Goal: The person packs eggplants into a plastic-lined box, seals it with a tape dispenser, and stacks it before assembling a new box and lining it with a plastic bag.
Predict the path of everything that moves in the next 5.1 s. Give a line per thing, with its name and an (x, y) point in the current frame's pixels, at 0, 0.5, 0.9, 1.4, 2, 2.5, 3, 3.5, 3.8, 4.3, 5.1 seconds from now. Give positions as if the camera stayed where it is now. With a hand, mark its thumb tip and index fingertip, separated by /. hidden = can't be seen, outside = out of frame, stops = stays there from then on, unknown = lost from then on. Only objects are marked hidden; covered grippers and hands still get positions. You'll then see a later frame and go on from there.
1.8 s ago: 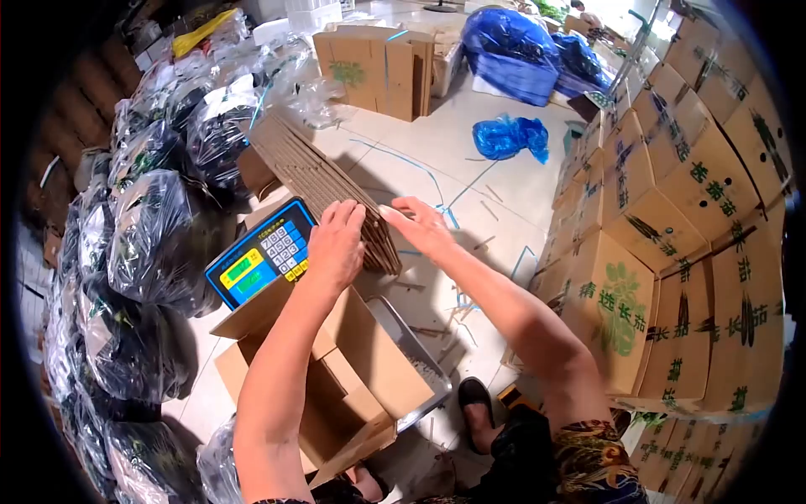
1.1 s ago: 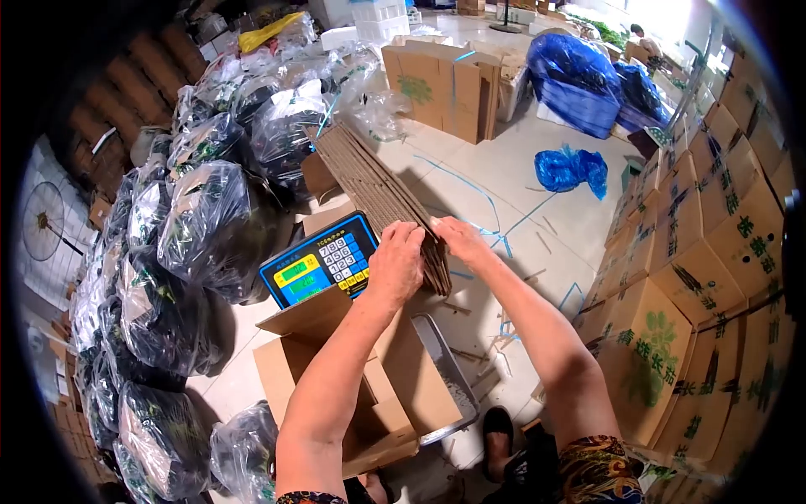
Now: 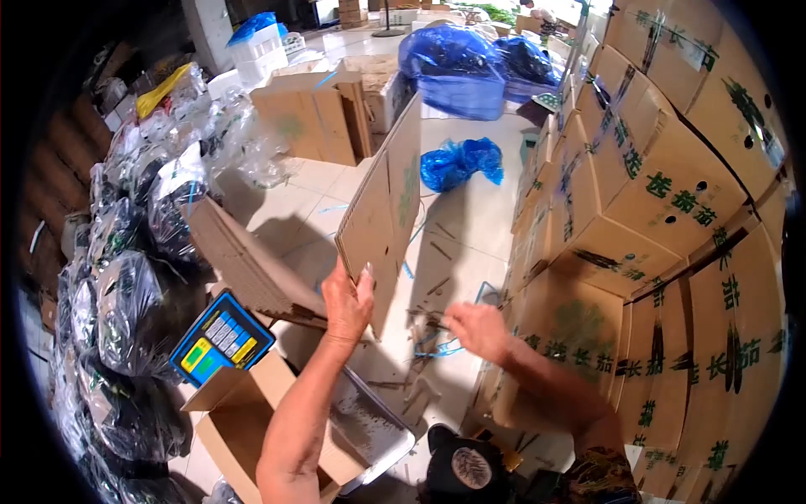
flattened cardboard box: (384, 208) (438, 164) (409, 203) (462, 118) (422, 232) (344, 180) (325, 260) (324, 280) (329, 287) stops
bundle of blue plastic bags: (442, 169) (442, 169) (442, 169) (442, 191) (457, 300) (458, 309) (466, 311) (444, 303) (442, 301) (513, 345) (524, 382)
left hand: (366, 270)/(362, 252) (423, 191)/(421, 179) (382, 222)/(381, 216) (408, 175)/(416, 159) (328, 251)/(353, 233) (320, 269)/(314, 252) (331, 335)/(324, 331) (326, 345)/(331, 354) (299, 394)/(287, 369) outside/(495, 476) outside
right hand: (445, 328)/(450, 317) (454, 352)/(455, 345) (449, 359)/(449, 346) (449, 357)/(451, 347) (453, 355)/(452, 345) (442, 333)/(446, 319) (435, 332)/(438, 321) (437, 322)/(447, 311) (464, 336)/(460, 325) (599, 493)/(584, 491) outside

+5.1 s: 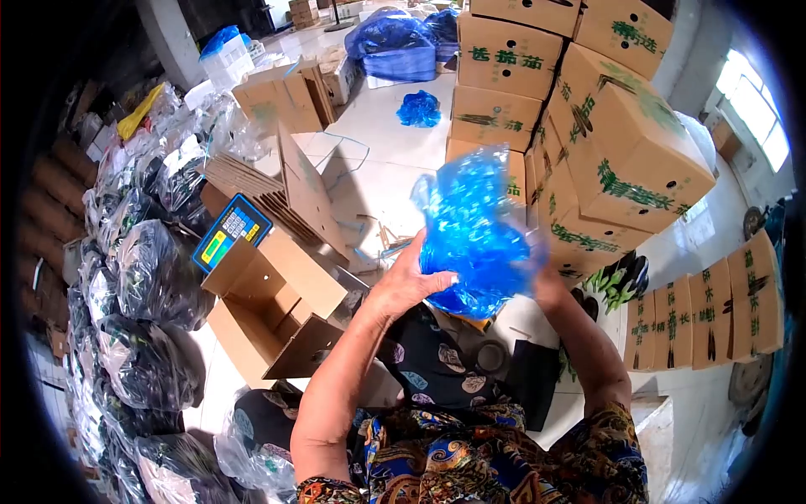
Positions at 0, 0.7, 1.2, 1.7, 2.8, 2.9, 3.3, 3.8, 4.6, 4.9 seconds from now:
bundle of blue plastic bags: (476, 252) (481, 268) (478, 288) (512, 268) (557, 309) (556, 314) (586, 369) (555, 399) (529, 417) (536, 412)
left hand: (459, 278)/(447, 228) (446, 281)/(445, 237) (439, 296)/(444, 246) (437, 269)/(417, 222) (531, 280)/(556, 264) (533, 281)/(557, 268) (564, 368)/(575, 355) (508, 377)/(511, 375) (504, 391)/(510, 388) (498, 389)/(509, 384)
right hand: (490, 264)/(487, 221) (510, 262)/(501, 236) (494, 314)/(484, 265) (548, 236)/(545, 202) (516, 365)/(498, 338) (521, 346)/(513, 319) (610, 385)/(614, 372) (503, 411)/(504, 390) (480, 435)/(477, 428) (533, 427)/(534, 428)

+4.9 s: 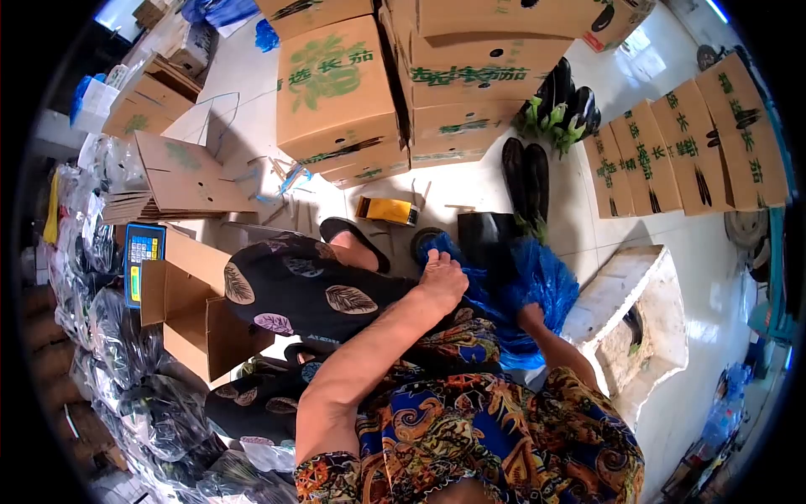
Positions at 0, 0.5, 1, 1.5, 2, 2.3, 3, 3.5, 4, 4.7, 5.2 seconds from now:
bundle of blue plastic bags: (510, 296) (493, 298) (493, 298) (493, 298) (493, 298) (493, 298) hidden hidden hidden hidden hidden
blue plastic liner bag: hidden hidden hidden (467, 226) (175, 318) (177, 354) (194, 311) (193, 306) (193, 329) (199, 287) (191, 303)
open cardboard box: (199, 309) (199, 309) (207, 304) (224, 303) (205, 327) stops
left hand: (444, 292)/(457, 280) (272, 322)/(255, 290) (228, 339)/(223, 327) (256, 347)/(254, 328) (237, 376)/(194, 317) (155, 354)/(158, 346) (195, 324)/(186, 319) (196, 330)/(182, 324) (166, 346)/(165, 341) (178, 328)/(182, 322) (173, 345)/(170, 340)
right hand: (520, 308)/(521, 307) (499, 278)/(501, 270) (479, 272)/(479, 262) (467, 197)/(455, 203) (155, 313)/(162, 305) (177, 372)/(161, 350) (169, 307)/(171, 300) (171, 308)/(169, 299) (181, 303)/(178, 290) (201, 317)/(197, 308) (181, 268)/(180, 274)

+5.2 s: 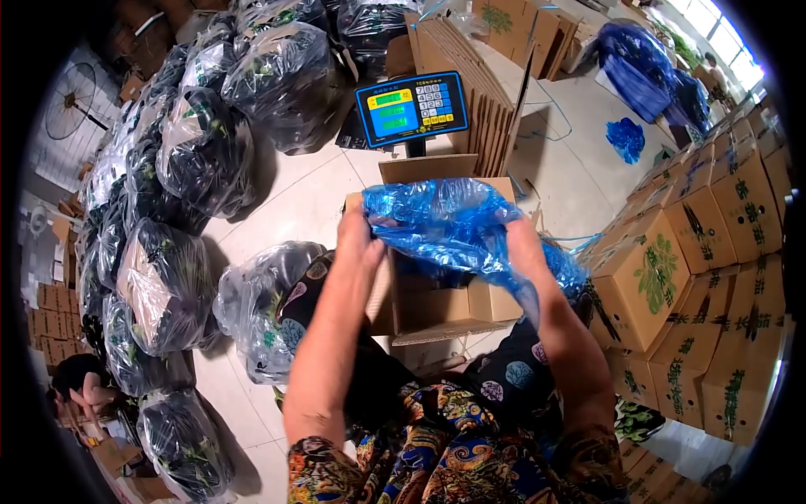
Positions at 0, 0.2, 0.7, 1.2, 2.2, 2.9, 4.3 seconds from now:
blue plastic liner bag: (453, 229) (450, 227) (426, 194) (433, 218) (447, 226) (440, 262) (440, 261)
left hand: (368, 198)/(377, 196) (343, 186)/(346, 195) (319, 153)/(322, 164) (344, 237)/(346, 236) (406, 303)/(430, 266) (374, 360)/(382, 353) (358, 269)/(369, 220)
right hand: (495, 211)/(482, 206) (530, 193)/(518, 185) (516, 152)/(501, 159) (526, 212)/(531, 223) (518, 277)/(517, 274) (483, 358)/(476, 351) (480, 270)/(498, 242)

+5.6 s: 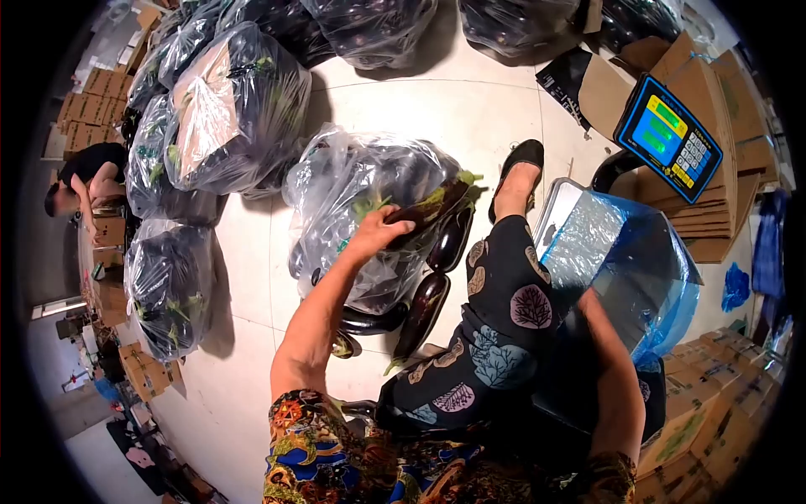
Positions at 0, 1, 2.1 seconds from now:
long purple eggplant: (431, 207) (455, 321) (455, 321)
left hand: (410, 229)/(403, 211) (337, 263)/(337, 263) (402, 271)/(403, 257)
right hand: (554, 316)/(555, 299) (557, 301)/(561, 293) (491, 186)/(489, 190)

